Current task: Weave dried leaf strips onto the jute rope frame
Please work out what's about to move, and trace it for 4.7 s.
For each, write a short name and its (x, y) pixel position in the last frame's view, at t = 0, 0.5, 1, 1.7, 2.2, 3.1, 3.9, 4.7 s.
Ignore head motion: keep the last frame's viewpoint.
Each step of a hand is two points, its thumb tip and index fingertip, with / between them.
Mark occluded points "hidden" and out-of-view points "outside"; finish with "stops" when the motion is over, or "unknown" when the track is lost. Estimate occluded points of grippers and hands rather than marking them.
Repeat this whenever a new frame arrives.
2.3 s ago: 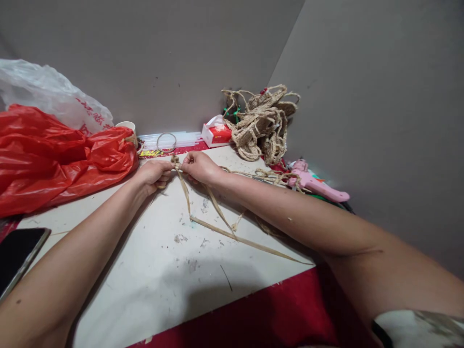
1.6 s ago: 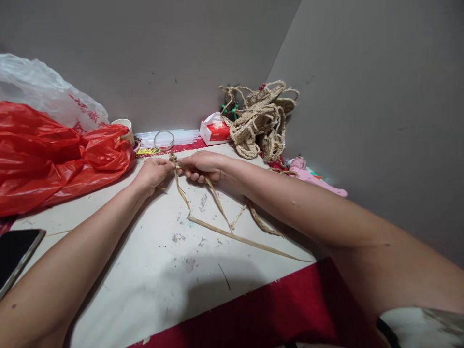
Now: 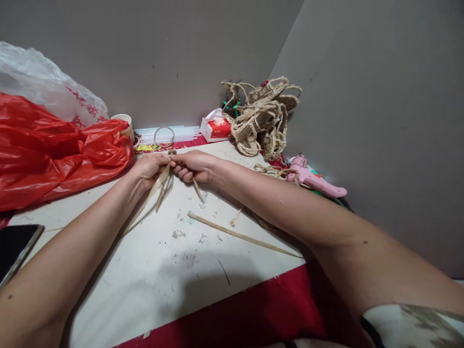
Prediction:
long narrow dried leaf strip: (242, 237) (242, 237) (242, 237) (242, 237) (242, 237) (242, 237) (240, 236) (221, 191)
right hand: (169, 158)/(174, 165) (169, 157)/(182, 165) (172, 164)/(177, 167) (174, 164)/(182, 163) (176, 164)/(179, 165) (184, 172)/(185, 176) (199, 226)/(208, 226) (183, 166)/(188, 165)

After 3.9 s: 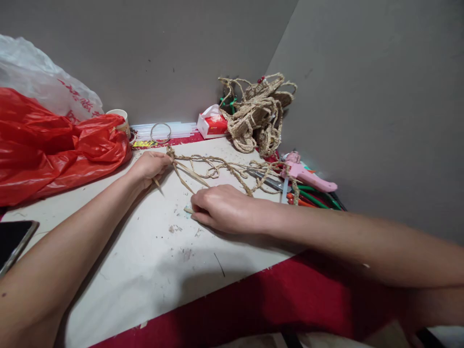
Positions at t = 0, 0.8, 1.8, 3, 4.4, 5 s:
long narrow dried leaf strip: (236, 230) (218, 186) (213, 199) (160, 212) hidden (195, 204)
right hand: (196, 221)/(205, 221) (180, 162)/(185, 161) (181, 164)/(183, 165) (167, 170)/(173, 175) (175, 163)/(178, 164) (176, 164)/(177, 165)

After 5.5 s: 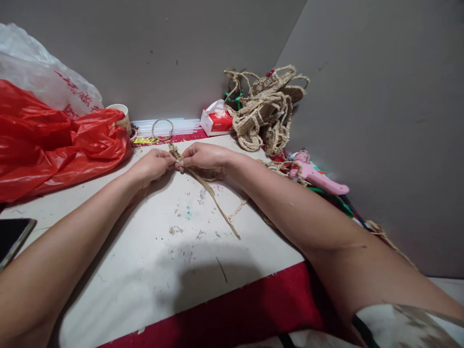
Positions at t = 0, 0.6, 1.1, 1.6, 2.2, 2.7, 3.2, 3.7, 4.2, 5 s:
jute rope frame with woven leaf strips: (175, 153) (175, 155) (173, 154) (174, 153) (175, 154) (176, 155) (172, 160) stops
long narrow dried leaf strip: (210, 193) (211, 195) (221, 210) (209, 191) (150, 194) (167, 219) hidden hidden hidden hidden
red plastic bag: (57, 143) (57, 143) (57, 143) (57, 143) (57, 143) (57, 143) (57, 143) (29, 148) (36, 152) (39, 152)
left hand: (179, 163)/(177, 168) (181, 164)/(177, 168) (178, 164)/(170, 166) (180, 161)/(175, 165) (184, 172)/(183, 175) (189, 175)/(190, 174) (176, 168)/(174, 175) (72, 126)/(79, 131) outside (45, 129)/(59, 133)
right hand: (180, 167)/(182, 173) (185, 161)/(186, 168) (177, 171)/(177, 176) (174, 154)/(182, 167) (178, 164)/(184, 167) (177, 168)/(186, 166) (174, 170)/(178, 172) stops

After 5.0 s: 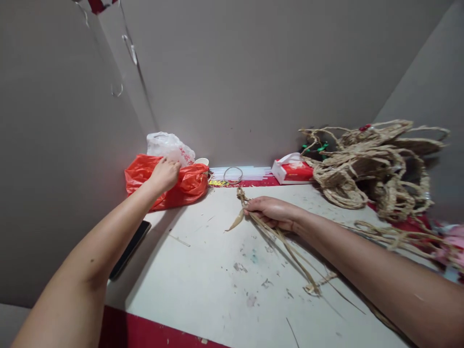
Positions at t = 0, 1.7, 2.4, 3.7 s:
red plastic bag: (167, 183) hidden (167, 197) (166, 198)

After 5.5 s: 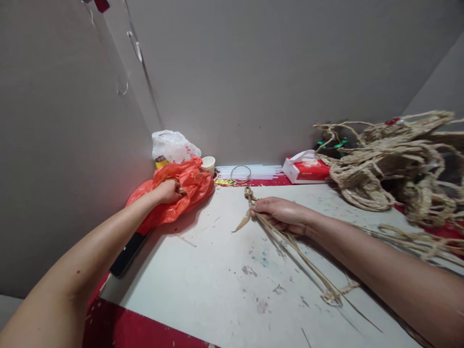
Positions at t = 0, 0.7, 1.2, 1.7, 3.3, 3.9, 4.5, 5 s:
bunch of dried leaf strips: (178, 189) (160, 164) (162, 166) (165, 175) (110, 157) (193, 241) (201, 223) (211, 226)
left hand: (181, 196)/(179, 195) (167, 171)/(167, 168) (173, 170)/(169, 172) (174, 175)/(169, 181) (118, 138)/(117, 146) (194, 250)/(191, 253) (208, 239)/(203, 228) (216, 243)/(206, 229)

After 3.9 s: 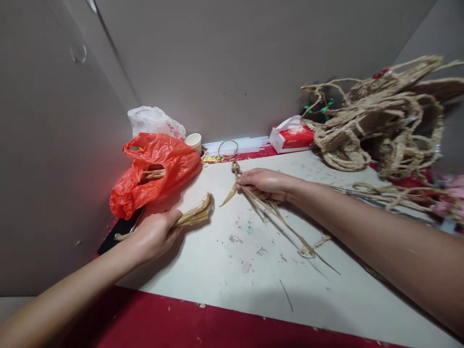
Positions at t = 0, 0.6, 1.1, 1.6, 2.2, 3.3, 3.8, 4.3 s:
bunch of dried leaf strips: (181, 220) (188, 203) (198, 205) (183, 207) (178, 215) stops
tapered dried leaf strip: hidden hidden hidden hidden (193, 203) (89, 164) (143, 165) (153, 175)
left hand: (181, 229)/(179, 232) (195, 217)/(190, 208) (203, 220)/(194, 208) (181, 205)/(188, 177) (177, 184)/(177, 192) (64, 163)/(69, 157) (136, 160)/(136, 157) (121, 165)/(116, 169)

